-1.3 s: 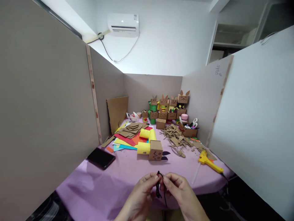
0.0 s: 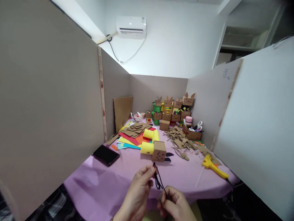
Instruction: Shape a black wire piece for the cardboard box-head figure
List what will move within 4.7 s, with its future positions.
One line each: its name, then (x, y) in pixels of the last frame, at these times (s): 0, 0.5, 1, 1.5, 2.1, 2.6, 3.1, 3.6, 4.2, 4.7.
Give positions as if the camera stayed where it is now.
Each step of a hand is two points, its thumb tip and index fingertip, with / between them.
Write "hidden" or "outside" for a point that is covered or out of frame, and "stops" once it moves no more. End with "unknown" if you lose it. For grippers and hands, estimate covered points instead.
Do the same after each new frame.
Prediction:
black wire piece: (157, 177) (162, 184) (164, 190) (165, 197) (165, 200) (158, 188) (153, 185) (159, 184) (159, 186) (159, 188)
left hand: (157, 167)/(155, 171) (164, 176)/(163, 181) (168, 182)/(166, 187) (171, 186)/(168, 196) (174, 189)/(171, 203) (162, 178)/(162, 184) (158, 175)/(155, 182) (164, 182)/(159, 192) (164, 182)/(162, 190) (164, 183)/(162, 188)
right hand: (160, 202)/(164, 202) (168, 186)/(165, 183) (165, 185)/(165, 195) (166, 184)/(163, 184) (166, 182)/(168, 190) (163, 208)/(158, 183) (165, 200)/(161, 191) (167, 178)/(162, 177) (165, 200)/(161, 196) (171, 179)/(165, 181)

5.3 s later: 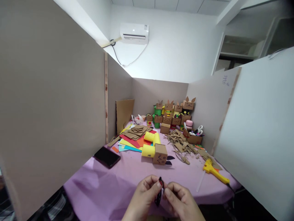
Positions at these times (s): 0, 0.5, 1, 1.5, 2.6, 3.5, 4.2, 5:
black wire piece: (160, 190) (159, 190) (160, 190) (159, 189) (161, 189) (165, 196) (167, 193) (163, 186)
left hand: (164, 182)/(163, 188) (165, 180)/(163, 187) (165, 179)/(162, 188) (165, 180)/(161, 185) (166, 181)/(163, 187) (169, 189)/(168, 204) (171, 192)/(171, 198) (165, 184)/(163, 192)
right hand: (165, 188)/(166, 199) (168, 189)/(163, 177) (167, 186)/(164, 180) (165, 196)/(159, 190) (165, 190)/(162, 189) (167, 189)/(167, 193) (168, 187)/(167, 193) (169, 196)/(167, 202)

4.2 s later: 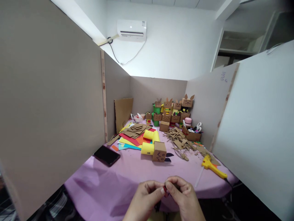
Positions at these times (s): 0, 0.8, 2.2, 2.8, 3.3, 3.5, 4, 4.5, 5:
black wire piece: (164, 189) (161, 183) (160, 184) (161, 185) (163, 186) (161, 186) (160, 187) (163, 206) (159, 188)
left hand: (168, 188)/(169, 193) (162, 180)/(161, 188) (161, 184)/(160, 188) (162, 188)/(159, 192) (164, 189)/(161, 195) (161, 186)/(160, 194) (162, 186)/(160, 195) (171, 207)/(166, 216) (160, 189)/(159, 191)
right hand: (166, 183)/(165, 189) (167, 191)/(166, 197) (161, 186)/(160, 184) (161, 183)/(161, 186) (166, 177)/(167, 186) (167, 187)/(167, 194) (163, 209)/(165, 216) (160, 192)/(163, 198) (159, 193)/(160, 202)

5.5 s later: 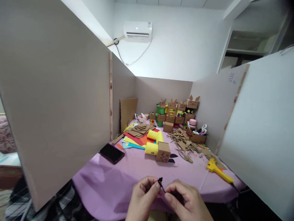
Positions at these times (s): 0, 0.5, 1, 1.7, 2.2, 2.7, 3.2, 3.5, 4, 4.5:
black wire piece: (161, 182) (163, 184) (165, 185) (163, 186) (163, 185) (163, 189) (162, 186) stops
left hand: (163, 182)/(161, 188) (166, 186)/(161, 193) (168, 186)/(164, 193) (165, 186)/(162, 195) (162, 187)/(163, 192) (162, 190)/(165, 199) (163, 184)/(161, 190) (164, 186)/(163, 192) stops
right hand: (165, 195)/(165, 199) (164, 191)/(166, 193) (166, 187)/(166, 192) (170, 193)/(163, 193) (168, 193)/(164, 193) (166, 191)/(164, 193) (166, 189)/(164, 191) (165, 189)/(162, 186) (167, 185)/(166, 189) (166, 186)/(164, 190)

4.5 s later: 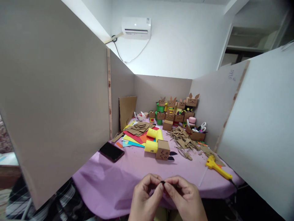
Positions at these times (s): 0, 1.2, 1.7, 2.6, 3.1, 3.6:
left hand: (163, 184)/(162, 190) (163, 184)/(162, 189) (163, 184)/(162, 189) (163, 184)/(162, 188) (163, 184)/(163, 188) (159, 182)/(159, 185)
right hand: (165, 184)/(163, 188) (167, 187)/(165, 188) (168, 185)/(166, 187) (167, 188)/(165, 191) (167, 188)/(166, 190) (165, 190)/(166, 197)

